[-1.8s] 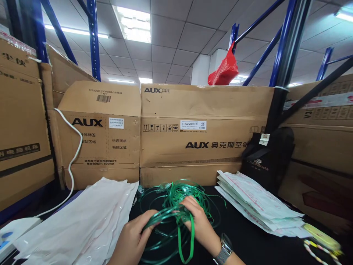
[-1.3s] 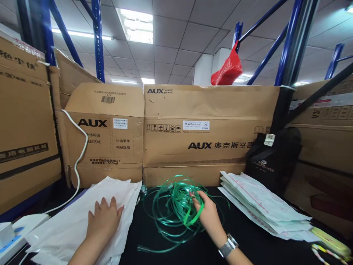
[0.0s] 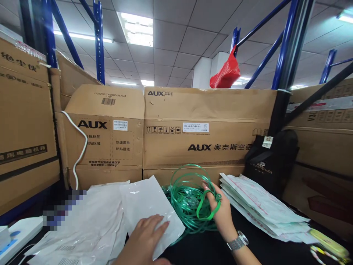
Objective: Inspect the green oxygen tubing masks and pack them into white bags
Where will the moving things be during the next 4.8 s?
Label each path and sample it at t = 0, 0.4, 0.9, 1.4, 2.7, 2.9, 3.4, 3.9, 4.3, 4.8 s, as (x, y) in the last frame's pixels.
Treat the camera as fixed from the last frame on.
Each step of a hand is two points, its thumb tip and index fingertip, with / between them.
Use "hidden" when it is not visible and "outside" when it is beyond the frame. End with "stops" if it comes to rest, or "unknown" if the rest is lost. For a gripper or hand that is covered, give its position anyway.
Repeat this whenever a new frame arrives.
green oxygen mask with tubing: (197, 199) (202, 196) (208, 192) (190, 202) (197, 195) (198, 194) (194, 196) (199, 192) (198, 193) (183, 204)
white packaging bag: (150, 213) (149, 214) (152, 217) (149, 215) (152, 219) (153, 214) (152, 213) (144, 185) (118, 178) (146, 209)
left hand: outside/(170, 223) (170, 256)/(167, 234) (177, 244)/(173, 218) (176, 235)/(179, 223) outside/(161, 226) (153, 260)/(163, 231) (149, 249)/(165, 231) (130, 201)/(132, 198) (122, 206)/(130, 200) (152, 211)/(148, 227)

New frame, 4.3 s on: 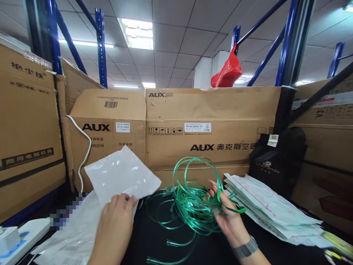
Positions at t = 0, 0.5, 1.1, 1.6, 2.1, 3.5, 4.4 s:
green oxygen mask with tubing: (201, 193) (187, 205) (183, 208) (183, 209) (178, 215) (171, 230) (164, 232)
white packaging bag: (121, 179) (150, 209) (144, 209) (136, 208) (131, 211) (143, 216) (150, 214)
left hand: (126, 207)/(133, 201) (155, 212)/(152, 228) (142, 205)/(143, 217) (151, 212)/(149, 224) (145, 205)/(142, 216) (168, 232)/(175, 227) (178, 240)/(183, 237)
right hand: (217, 186)/(213, 180) (199, 198)/(197, 195) (198, 201)/(195, 192) (196, 201)/(193, 193) (188, 204)/(185, 199) (184, 222)/(180, 222) (177, 240)/(169, 216)

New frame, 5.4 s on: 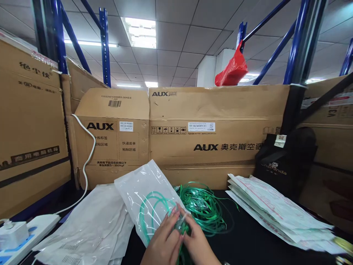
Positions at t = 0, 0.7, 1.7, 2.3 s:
green oxygen mask with tubing: (161, 219) (158, 229) hidden (161, 226)
white packaging bag: (150, 202) (147, 213) (156, 216) (157, 217)
left hand: (178, 238)/(185, 229) (184, 242)/(181, 248) (185, 244)/(190, 230) (149, 207)/(154, 204)
right hand: (177, 230)/(174, 207) (174, 229)/(169, 212) unknown

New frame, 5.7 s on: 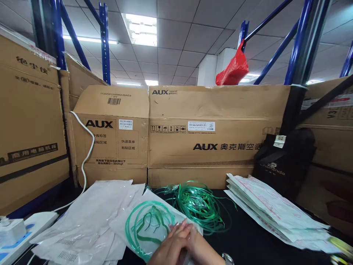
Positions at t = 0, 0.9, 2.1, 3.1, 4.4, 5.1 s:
green oxygen mask with tubing: (151, 228) (161, 221) (172, 205) (166, 213) stops
white packaging bag: (154, 227) (170, 223) (177, 211) (170, 216) stops
left hand: (187, 254)/(193, 246) (156, 238)/(174, 212) (158, 229)/(172, 207) unknown
right hand: (176, 218)/(172, 225) (190, 202)/(186, 204) (204, 196)/(196, 196) (200, 198)/(196, 202) stops

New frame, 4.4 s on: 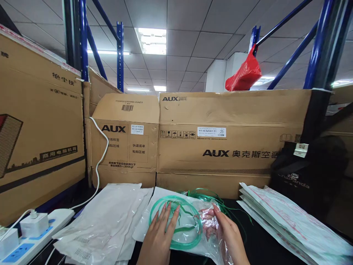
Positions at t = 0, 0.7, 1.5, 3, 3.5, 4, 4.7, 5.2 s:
green oxygen mask with tubing: (176, 222) (176, 223) (176, 223) (192, 198) hidden hidden hidden hidden
white packaging bag: (181, 224) (180, 224) (180, 224) (195, 198) (187, 218) (181, 225) (183, 232) (183, 233)
left hand: (161, 234)/(178, 209) (162, 234)/(179, 210) (161, 235)/(178, 210) (169, 226)/(173, 206) (181, 234)/(189, 223) (171, 213)/(173, 211) (174, 217)/(177, 219) (174, 224)/(175, 219)
right hand: (211, 208)/(208, 212) (212, 207)/(207, 212) (212, 207)/(207, 213) (221, 204)/(211, 192) (205, 211)/(196, 204) (197, 219)/(190, 219) (198, 214)/(194, 216) (197, 218)/(190, 214)

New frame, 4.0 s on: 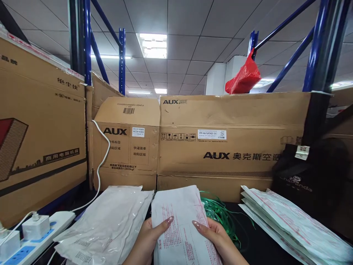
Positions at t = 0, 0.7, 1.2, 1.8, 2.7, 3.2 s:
white packaging bag: (182, 228) (184, 236) (183, 237) (184, 237) (184, 237) (188, 238)
left hand: (171, 217)/(173, 214) (174, 220)/(177, 222) (175, 227)/(176, 223) (177, 229)/(177, 223) (177, 231)/(177, 224) (178, 227)/(176, 224)
right hand: (198, 222)/(191, 223) (199, 218)/(194, 219) (198, 221)/(191, 217) (197, 221)/(193, 217) (198, 221)/(192, 220) (199, 220)/(198, 220)

